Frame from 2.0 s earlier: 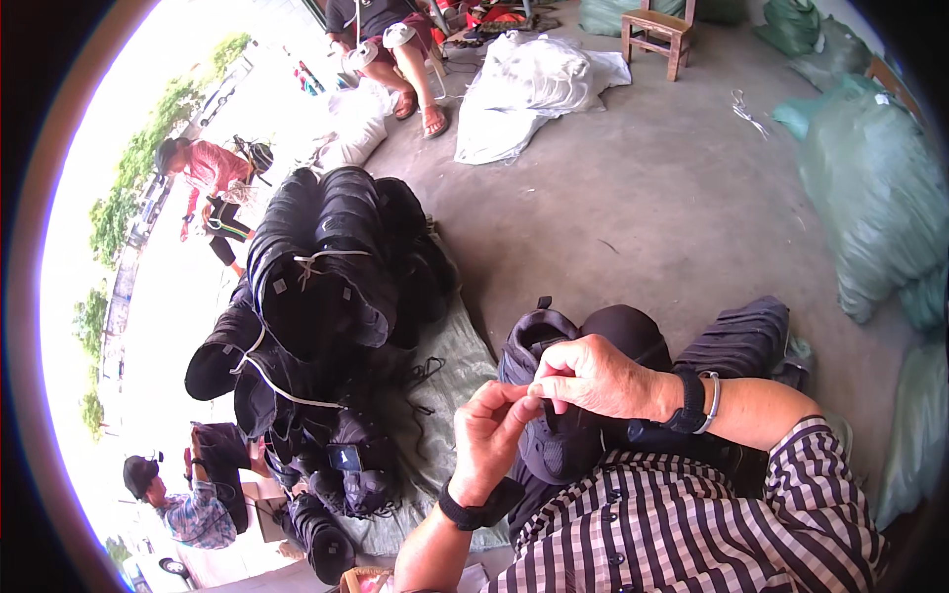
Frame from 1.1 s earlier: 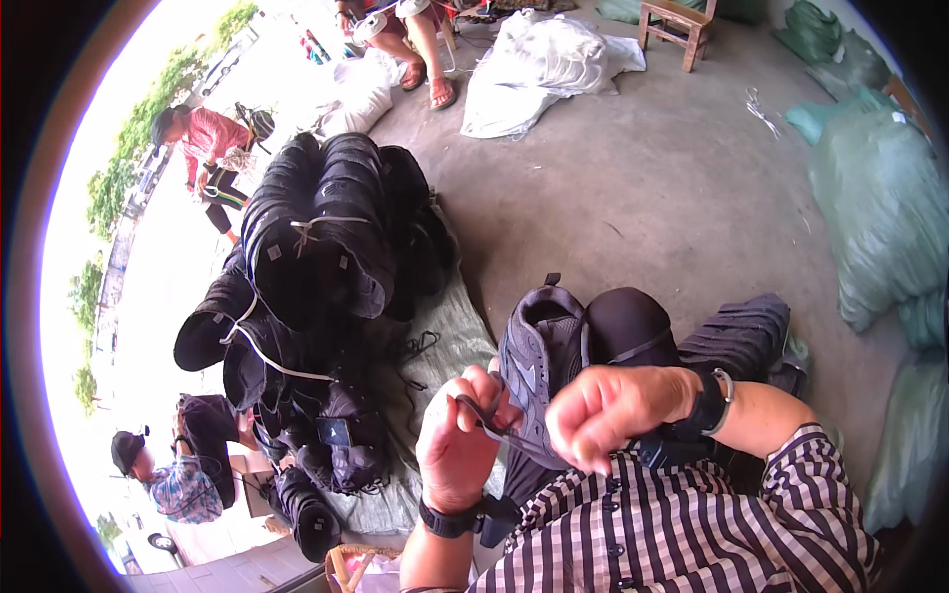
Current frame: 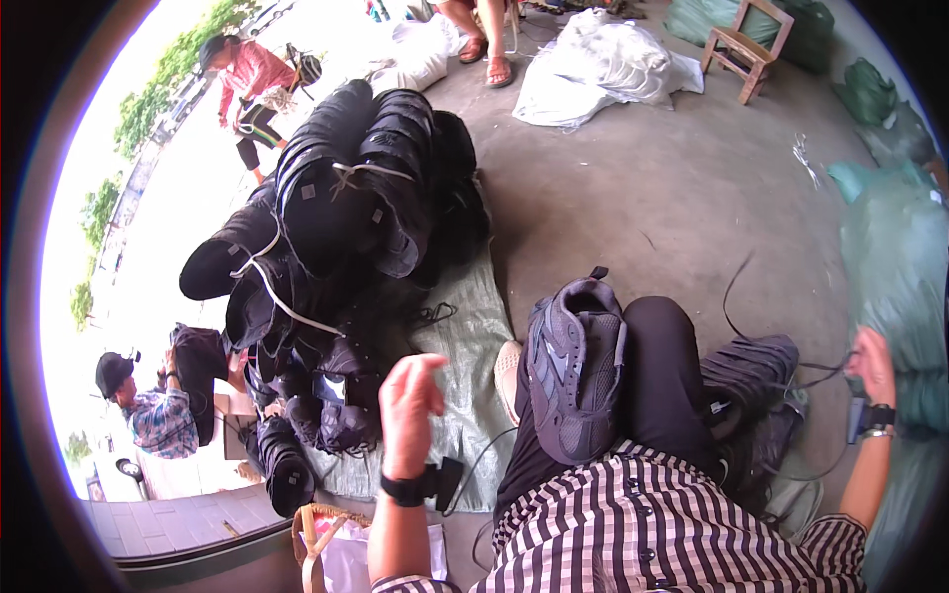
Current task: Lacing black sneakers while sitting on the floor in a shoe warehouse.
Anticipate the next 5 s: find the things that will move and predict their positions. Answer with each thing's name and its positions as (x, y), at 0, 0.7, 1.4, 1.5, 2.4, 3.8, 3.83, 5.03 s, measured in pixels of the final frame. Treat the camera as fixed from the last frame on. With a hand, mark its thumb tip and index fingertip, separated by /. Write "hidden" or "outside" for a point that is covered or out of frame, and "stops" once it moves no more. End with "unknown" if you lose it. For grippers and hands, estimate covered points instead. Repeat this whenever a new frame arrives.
black shoelace: (741, 348) (652, 385) (640, 406) (640, 408) (603, 349) (601, 375) (604, 374) (597, 398)
left hand: (425, 362)/(441, 359) (557, 410)/(553, 416) (482, 416)/(484, 421) (512, 430)/(515, 430) (576, 350)/(562, 303) (561, 355)/(544, 302) (563, 354)/(547, 301) (575, 398)/(548, 332)
right hand: (863, 332)/(861, 343) (775, 341)/(769, 354) (847, 342)/(850, 339) (807, 327)/(813, 317) (593, 313)/(597, 318) (601, 321)/(603, 326) (599, 322)/(603, 322) (612, 393)/(614, 390)

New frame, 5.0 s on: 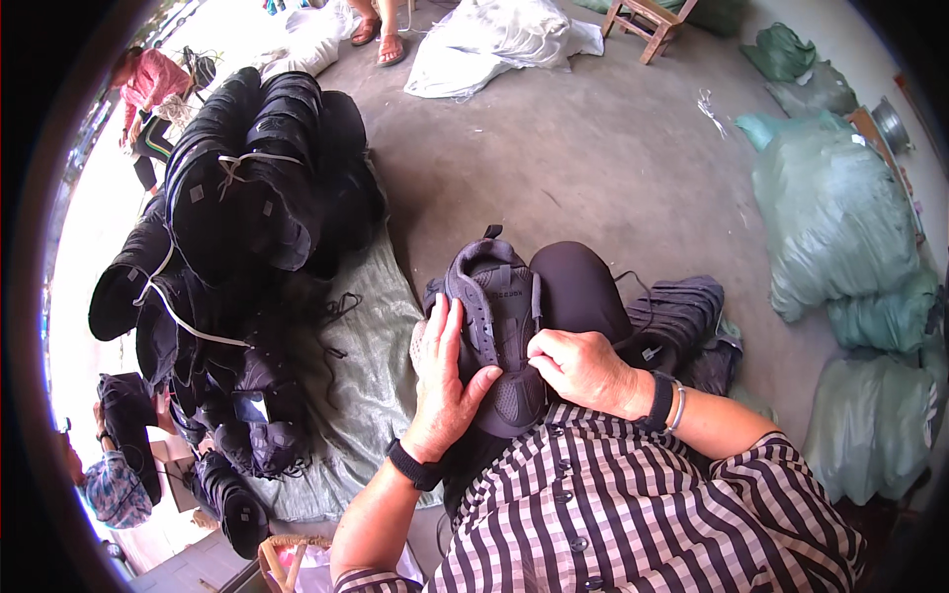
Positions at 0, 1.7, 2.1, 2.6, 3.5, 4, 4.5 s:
black sneaker: (497, 334) (512, 332) (485, 335) (474, 341) (464, 346) stops
black shoelace: (522, 366) (522, 376) (505, 369) (512, 368) (541, 369) (527, 377) (535, 364)
left hand: (498, 370)/(455, 304) (491, 382)/(488, 336) (485, 384)/(495, 359) (458, 370)/(464, 365) (177, 426)/(175, 412) (166, 436)/(162, 421) (258, 365)/(267, 354)
right hand: (537, 357)/(539, 354) (534, 363)/(537, 352) (520, 362)/(529, 352) (549, 377)/(554, 370) (865, 330)/(857, 322) (896, 400)/(890, 399) (716, 282)/(707, 277)

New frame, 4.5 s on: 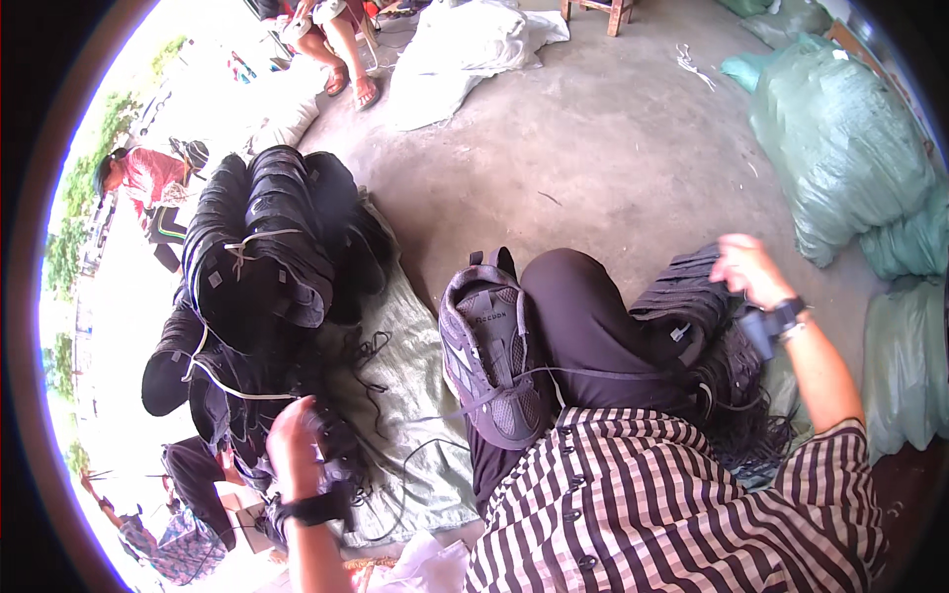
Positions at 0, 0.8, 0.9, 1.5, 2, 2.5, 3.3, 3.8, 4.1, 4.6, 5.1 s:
black sneaker: (492, 356) (498, 336) (495, 338) (499, 334) (505, 331) (500, 327) (493, 327) (467, 323) (459, 319) stops
black shoelace: (541, 371) (539, 369) (536, 372) (538, 378) (540, 373) (540, 377) (519, 356) hidden hidden hidden hidden
left hand: (300, 409)/(307, 399) (526, 358)/(519, 351) (520, 369)/(512, 363) (520, 362)/(521, 359) (526, 367)/(524, 356) (531, 369)/(522, 365) (518, 366)/(523, 363) (500, 373)/(499, 367) (502, 370)/(489, 371) (505, 367)/(502, 368) (492, 376)/(493, 371)
right hand: (725, 247)/(717, 243) (550, 371)/(554, 367) (549, 367)/(549, 361) (549, 377)/(550, 373) (550, 375)/(550, 375) (544, 377)/(543, 376) (540, 374)/(545, 355) (533, 385)/(528, 362) (524, 382)/(526, 366) stops

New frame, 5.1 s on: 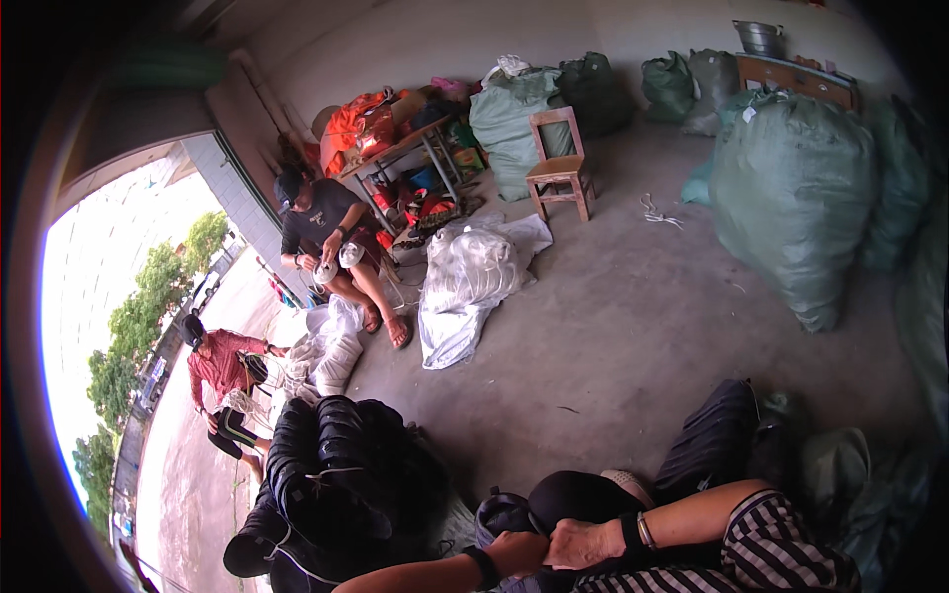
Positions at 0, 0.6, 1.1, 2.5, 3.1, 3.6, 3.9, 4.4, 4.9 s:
black sneaker: (507, 523) (505, 523) (521, 543) (521, 544) (517, 547) (521, 542) (523, 537) (519, 539) (510, 546)
black shoelace: hidden hidden (543, 529) (535, 565) (529, 566) (518, 567) (523, 557) (521, 566) (513, 513)
left hand: (527, 565)/(529, 562) (512, 548)/(513, 542) (489, 544)/(499, 543) (528, 574)/(528, 578) (529, 578)/(523, 583) (527, 574)/(509, 559) (523, 571)/(512, 558) (530, 577)/(514, 571) (494, 509)/(498, 497)
right hand: (554, 564)/(553, 558) (556, 565)/(552, 556) (554, 497)/(554, 513) (518, 530)/(525, 543) (528, 557)/(531, 565) (528, 572)/(534, 569) (530, 563)/(532, 564) (526, 561)/(528, 554) (491, 482)/(497, 485)

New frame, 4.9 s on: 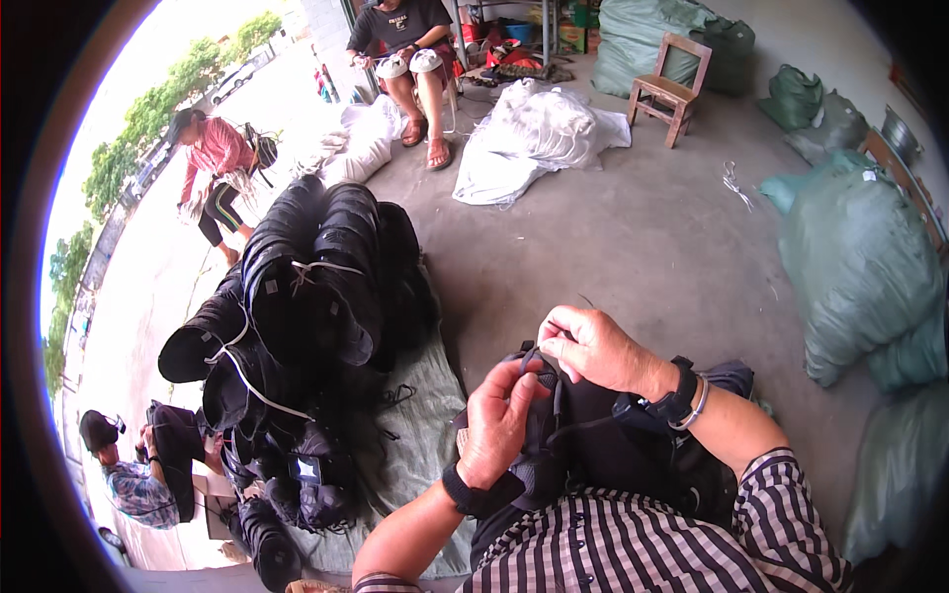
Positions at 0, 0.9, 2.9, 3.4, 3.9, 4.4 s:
black shoelace: (553, 388) (520, 395) (622, 396) (553, 424) (550, 430) (560, 445)
left hand: (533, 376)/(537, 363) (532, 420)/(524, 386) (578, 425)/(579, 429) (500, 464)/(490, 464) (498, 467)/(495, 474) (501, 471)/(489, 482)
right hand: (545, 341)/(549, 347) (539, 349)/(526, 369) (764, 209)/(745, 193) (571, 443)/(575, 453) (566, 457)/(574, 466) (590, 452)/(599, 463)

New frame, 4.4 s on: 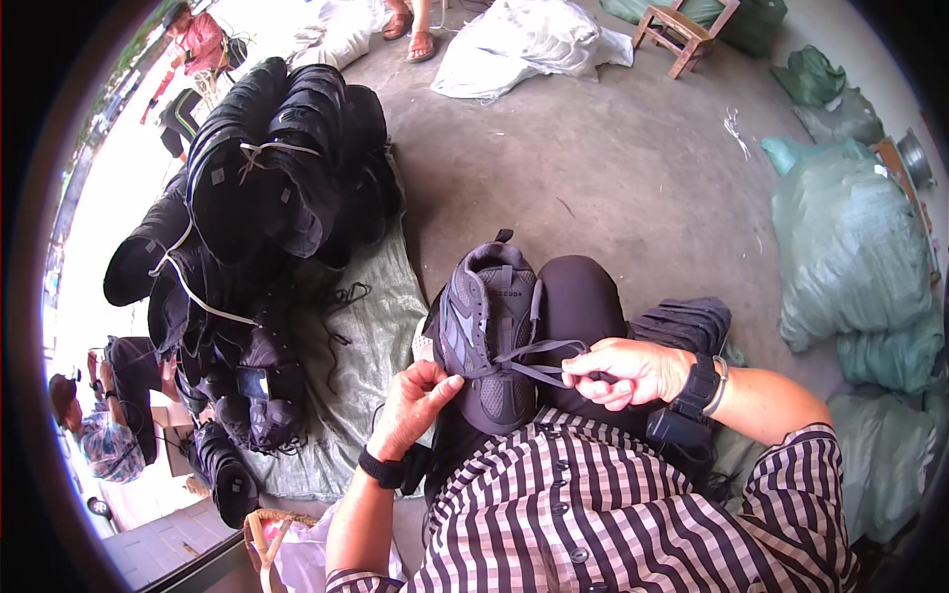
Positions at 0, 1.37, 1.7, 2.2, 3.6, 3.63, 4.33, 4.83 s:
black shoelace: (531, 356) (520, 265) (512, 273) (528, 281) (521, 278) (523, 278) (545, 260) (526, 282)
right hand: (565, 367)/(575, 382) (560, 182)/(564, 224) (537, 252)/(541, 278) (564, 269)/(566, 290) (515, 210)/(520, 246) (519, 208)/(524, 244) (538, 113)/(538, 176) (536, 239)/(543, 243)

